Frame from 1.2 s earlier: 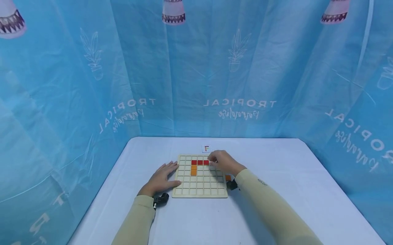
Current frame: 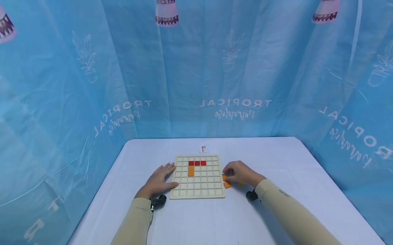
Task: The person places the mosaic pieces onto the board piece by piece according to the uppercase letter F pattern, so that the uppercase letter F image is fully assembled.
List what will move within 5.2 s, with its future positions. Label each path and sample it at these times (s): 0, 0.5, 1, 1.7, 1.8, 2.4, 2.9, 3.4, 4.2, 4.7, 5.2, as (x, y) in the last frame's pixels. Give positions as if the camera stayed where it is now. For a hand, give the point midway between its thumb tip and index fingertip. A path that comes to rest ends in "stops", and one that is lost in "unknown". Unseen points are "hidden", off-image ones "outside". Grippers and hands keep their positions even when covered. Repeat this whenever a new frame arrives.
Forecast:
orange square mosaic tile: (225, 178) (225, 177) (225, 174) (217, 169) (215, 169) (203, 170) (194, 177) (190, 179) stops
right hand: (219, 177) (220, 177) (220, 174) (211, 169) (210, 168) (199, 170) (189, 178) (185, 179) (201, 170) (216, 175) (219, 184)

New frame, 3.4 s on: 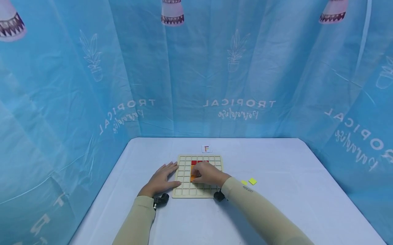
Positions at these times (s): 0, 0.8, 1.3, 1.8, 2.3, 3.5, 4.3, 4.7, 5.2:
orange square mosaic tile: (230, 185) (230, 185) (230, 185) (230, 185) (230, 185) (231, 175) (210, 176) (199, 181) (193, 184)
right hand: (188, 178) (204, 169) (219, 175) (222, 184) (224, 185) (225, 174) (205, 176) (194, 181) (188, 184)

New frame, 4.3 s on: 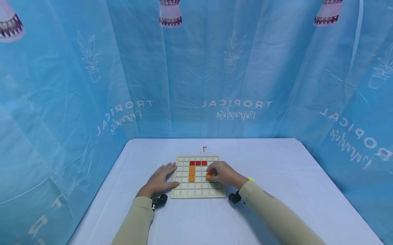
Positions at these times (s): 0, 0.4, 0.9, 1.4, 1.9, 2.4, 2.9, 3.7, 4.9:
orange square mosaic tile: (209, 176) (198, 181) (191, 184) stops
right hand: (203, 176) (193, 182) (187, 184) (186, 185) (186, 185) (192, 182) (217, 167) (237, 178) (234, 176)

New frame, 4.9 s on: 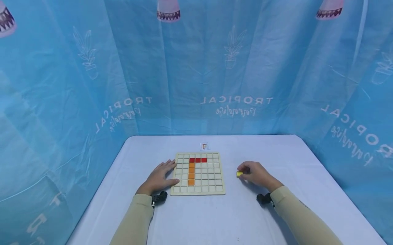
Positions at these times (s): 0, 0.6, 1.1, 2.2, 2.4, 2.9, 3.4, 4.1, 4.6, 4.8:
yellow square mosaic tile: (239, 174) (225, 169) (209, 166) (198, 170) stops
right hand: (234, 173) (220, 168) (205, 166) (192, 170) (192, 170) (205, 165) (233, 165) (245, 177) (243, 176) (240, 173)

